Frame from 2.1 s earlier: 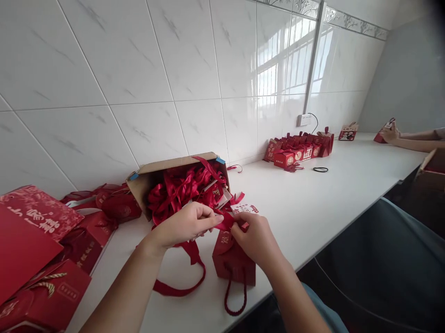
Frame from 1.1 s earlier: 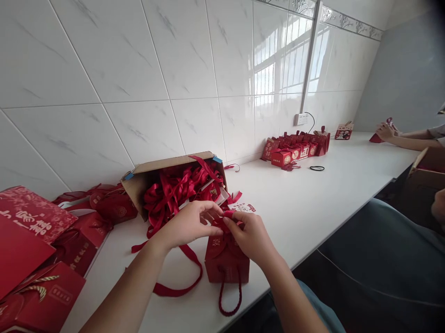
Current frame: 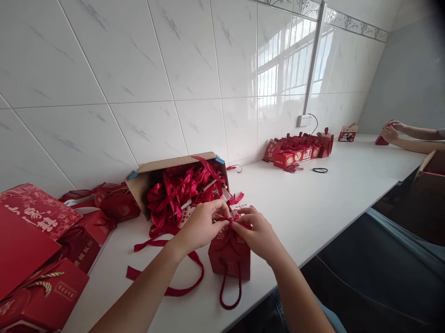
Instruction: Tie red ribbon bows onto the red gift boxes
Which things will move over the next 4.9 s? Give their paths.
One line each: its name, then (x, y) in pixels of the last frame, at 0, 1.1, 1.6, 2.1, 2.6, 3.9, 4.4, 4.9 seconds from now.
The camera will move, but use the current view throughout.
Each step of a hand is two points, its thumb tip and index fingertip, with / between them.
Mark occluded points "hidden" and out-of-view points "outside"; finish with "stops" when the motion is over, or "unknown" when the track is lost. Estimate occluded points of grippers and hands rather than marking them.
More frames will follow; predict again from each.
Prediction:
red gift box with cord handle and ribbon bow: (230, 252) (235, 249) (235, 248) (235, 247) (231, 245) (329, 162) stops
left hand: (229, 221)/(228, 220) (231, 220)/(229, 225) (230, 218)/(229, 219) (218, 218)/(216, 223) (223, 221)/(217, 224) (132, 177)/(112, 164) unknown
right hand: (232, 222)/(230, 230) (239, 210)/(241, 218) (236, 215)/(233, 219) (244, 219)/(239, 224) (228, 230)/(222, 216) (256, 217)/(261, 200) (248, 220)/(252, 206) (238, 213)/(239, 202)

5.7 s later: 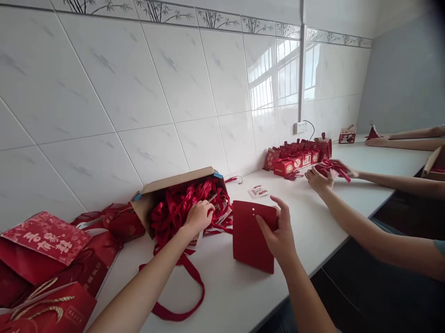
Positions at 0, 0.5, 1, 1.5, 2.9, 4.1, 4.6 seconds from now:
plain red tapered gift box: (254, 237) (260, 240) (259, 242) (259, 243) (258, 244) (251, 251) (230, 272)
white card with wedding couple print: hidden hidden hidden hidden (187, 244) (188, 244) (197, 228)
left hand: (215, 209)/(216, 210) (218, 216)/(217, 211) (217, 220)/(216, 213) (219, 222)/(218, 219) (238, 250)/(242, 236) (191, 254)/(185, 243) (194, 245)/(194, 210)
right hand: (259, 216)/(268, 200) (261, 217)/(263, 207) (262, 214)/(263, 218) (258, 218)/(262, 220) (261, 220)/(265, 220) (254, 224)/(266, 232) (230, 235)/(241, 241)

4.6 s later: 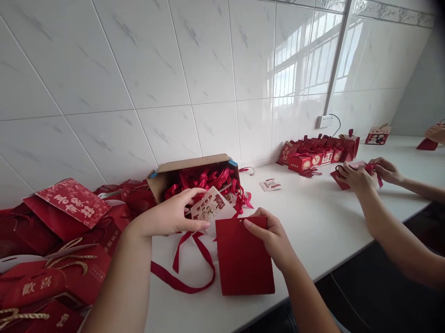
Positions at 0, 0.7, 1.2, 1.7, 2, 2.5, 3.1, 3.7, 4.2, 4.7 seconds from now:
plain red tapered gift box: (244, 256) (243, 254) (242, 255) (242, 254) (242, 255) (286, 230) (280, 228) (285, 217) stops
white card with wedding couple print: (212, 209) (238, 239) (241, 240) (239, 241) (239, 243) (291, 217) (280, 216) (281, 207) stops
dark red ribbon strap with flower-shaped ends: hidden hidden hidden hidden hidden (223, 245) (226, 241) (248, 214) (248, 219) (251, 216)
left hand: (208, 225)/(208, 192) (235, 221)/(245, 218) (236, 225)/(240, 223) (235, 226)/(237, 225) (239, 227)/(233, 224) (200, 208)/(192, 206) (221, 252)/(229, 246) (251, 218)/(245, 224) (252, 225)/(243, 232) (249, 217)/(246, 225)
right hand: (245, 220)/(256, 228) (244, 221)/(250, 213) (240, 226)/(245, 219) (238, 230)/(243, 218) (237, 230)/(244, 226) (294, 205)/(307, 216) (279, 207)/(292, 215) (282, 214)/(282, 206) (256, 217)/(251, 224) (256, 214)/(252, 223)

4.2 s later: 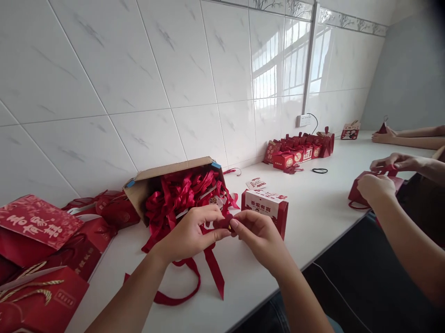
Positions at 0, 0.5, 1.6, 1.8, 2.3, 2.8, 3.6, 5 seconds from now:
dark red ribbon strap with flower-shaped ends: (225, 223) (228, 219) (235, 213) (235, 211) (234, 212) (239, 212) (230, 217) (238, 216)
left hand: (230, 229)/(222, 237) (226, 222)/(224, 229) (225, 218)/(234, 213) (225, 218)/(231, 216) (224, 218)/(230, 218) (226, 222)/(237, 219) (227, 221)/(225, 220) (234, 215)/(232, 216)
right hand: (232, 220)/(230, 228) (233, 218)/(230, 227) (234, 215)/(231, 223) (234, 216)/(233, 225) (231, 222)/(232, 221) (240, 225)/(240, 228) (228, 230)/(231, 230) (236, 225)/(236, 227)

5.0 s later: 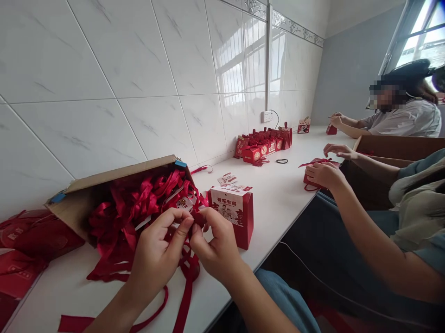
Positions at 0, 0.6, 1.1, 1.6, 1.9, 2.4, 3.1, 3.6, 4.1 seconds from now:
plain red tapered gift box: (233, 216) (230, 221) (221, 228) (219, 232) (217, 235) (219, 233) (222, 255) stops
white card with wedding couple print: (227, 207) (227, 210) (221, 217) (219, 226) (217, 226) (216, 223) (217, 244) stops
dark red ribbon strap with flower-shaped ends: (197, 219) (259, 197) (251, 199) (229, 206) (225, 207) (244, 199) (218, 219) (216, 218) (221, 221)
left hand: (193, 219)/(192, 221) (217, 201)/(209, 179) (210, 213)/(208, 209) (208, 217)/(208, 209) (208, 212)/(205, 208) (207, 213)/(203, 211) (212, 226)/(211, 220) (212, 227)/(213, 221) (213, 227)/(214, 223)
right hand: (195, 229)/(195, 232) (267, 196)/(261, 198) (261, 198)/(253, 195) (245, 199)/(239, 198) (240, 199)/(234, 199) (251, 190)/(247, 192) (218, 224)/(219, 232) (218, 223)/(220, 233) (222, 217)/(223, 237)

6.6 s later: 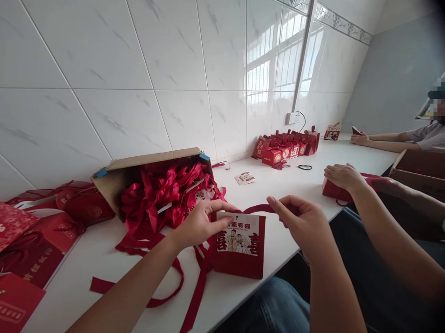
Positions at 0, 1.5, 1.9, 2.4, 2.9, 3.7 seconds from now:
dark red ribbon strap with flower-shaped ends: (259, 208) (239, 202) stops
left hand: (233, 219)/(240, 213) (231, 213)/(235, 200) (230, 214)/(236, 202) (231, 215)/(236, 202) (231, 214)/(233, 202) (230, 213)/(232, 202)
right hand: (267, 199)/(273, 214) (242, 210)/(245, 211) (241, 209)/(241, 210) (244, 206)/(241, 207) (240, 218)/(241, 208) (240, 217)/(244, 210)

